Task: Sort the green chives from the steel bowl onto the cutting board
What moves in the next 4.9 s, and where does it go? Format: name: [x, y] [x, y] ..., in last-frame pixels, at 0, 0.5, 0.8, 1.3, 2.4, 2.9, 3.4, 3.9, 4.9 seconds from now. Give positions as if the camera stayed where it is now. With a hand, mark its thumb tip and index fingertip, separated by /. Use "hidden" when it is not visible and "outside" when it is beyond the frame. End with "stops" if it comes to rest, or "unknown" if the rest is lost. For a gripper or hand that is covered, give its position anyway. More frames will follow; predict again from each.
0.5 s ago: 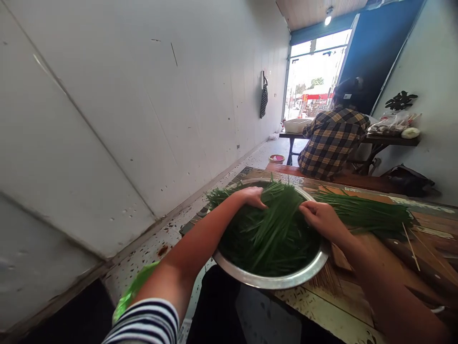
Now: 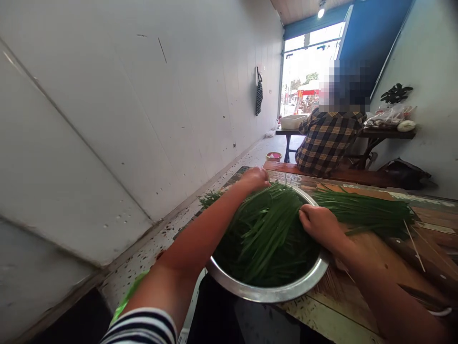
left hand: [269, 189]/[266, 186] [267, 185]/[267, 187] [277, 186]/[277, 186] [279, 187]/[278, 186] [273, 184]/[273, 184] [270, 184]/[267, 186] [277, 187]/[279, 186] [277, 188]/[280, 186] [271, 184]/[269, 184]

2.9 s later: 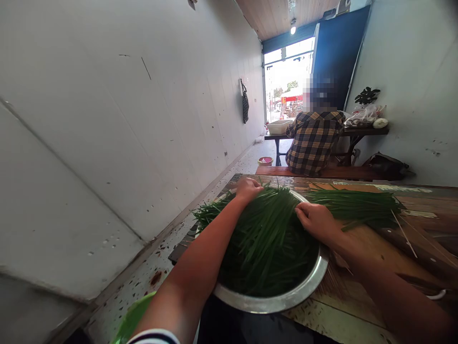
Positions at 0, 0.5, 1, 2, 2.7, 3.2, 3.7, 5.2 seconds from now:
left hand: [263, 188]/[261, 190] [270, 190]/[272, 189] [270, 191]/[274, 189] [265, 188]/[263, 188] [264, 193]/[264, 193] [271, 191]/[271, 190] [274, 191]/[276, 189] [267, 193]/[264, 193]

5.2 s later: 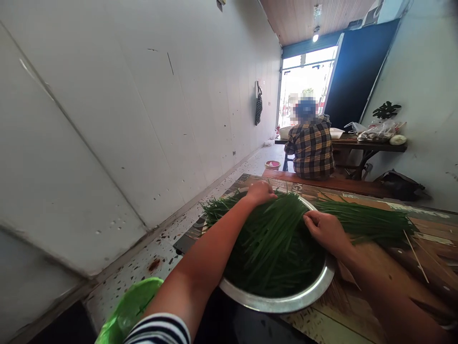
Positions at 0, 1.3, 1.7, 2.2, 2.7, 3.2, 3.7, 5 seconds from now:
left hand: [275, 196]/[272, 196] [276, 194]/[275, 193] [280, 192]/[279, 194] [280, 194]/[281, 193] [280, 193]/[282, 193] [280, 193]/[281, 193] [280, 193]/[282, 192] [273, 200]/[273, 199]
right hand: [304, 216]/[303, 223] [303, 217]/[302, 223] [303, 216]/[301, 223] [304, 217]/[301, 222] [304, 217]/[301, 223] [304, 216]/[301, 223] [303, 216]/[301, 222] [305, 220]/[310, 229]

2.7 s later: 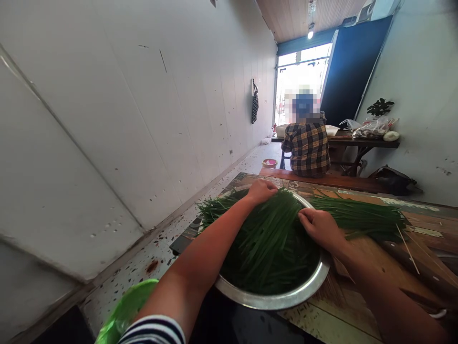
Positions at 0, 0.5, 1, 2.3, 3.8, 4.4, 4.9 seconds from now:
left hand: [276, 191]/[278, 191] [276, 191]/[277, 191] [276, 191]/[277, 190] [269, 199]/[269, 198] [271, 194]/[273, 194] [270, 197]/[272, 195] [272, 191]/[270, 191]
right hand: [299, 214]/[297, 221] [299, 214]/[297, 220] [299, 214]/[296, 220] [300, 218]/[306, 226] stops

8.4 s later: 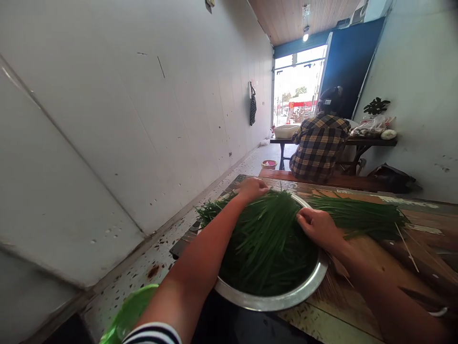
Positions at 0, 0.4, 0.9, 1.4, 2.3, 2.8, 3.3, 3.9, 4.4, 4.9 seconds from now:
left hand: [269, 190]/[268, 191] [275, 191]/[274, 193] [278, 191]/[276, 193] [277, 192]/[277, 193] [276, 191]/[277, 193] [275, 191]/[277, 192] [276, 192]/[277, 192] [270, 190]/[276, 189] [265, 197]/[268, 197] [273, 200]/[274, 199]

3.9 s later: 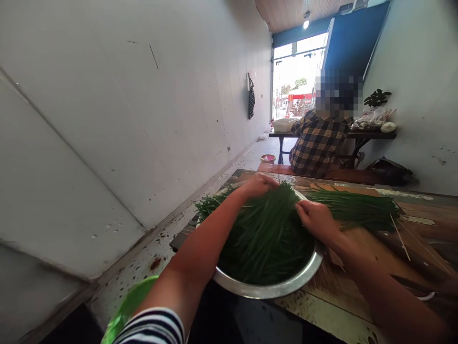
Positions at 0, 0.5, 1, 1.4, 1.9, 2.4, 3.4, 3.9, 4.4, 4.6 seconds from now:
left hand: [269, 184]/[274, 183] [263, 191]/[267, 191] [271, 194]/[273, 193] [273, 185]/[272, 185] [277, 187]/[277, 186] [276, 186]/[278, 186] [278, 188]/[278, 183] [278, 180]/[280, 181] stops

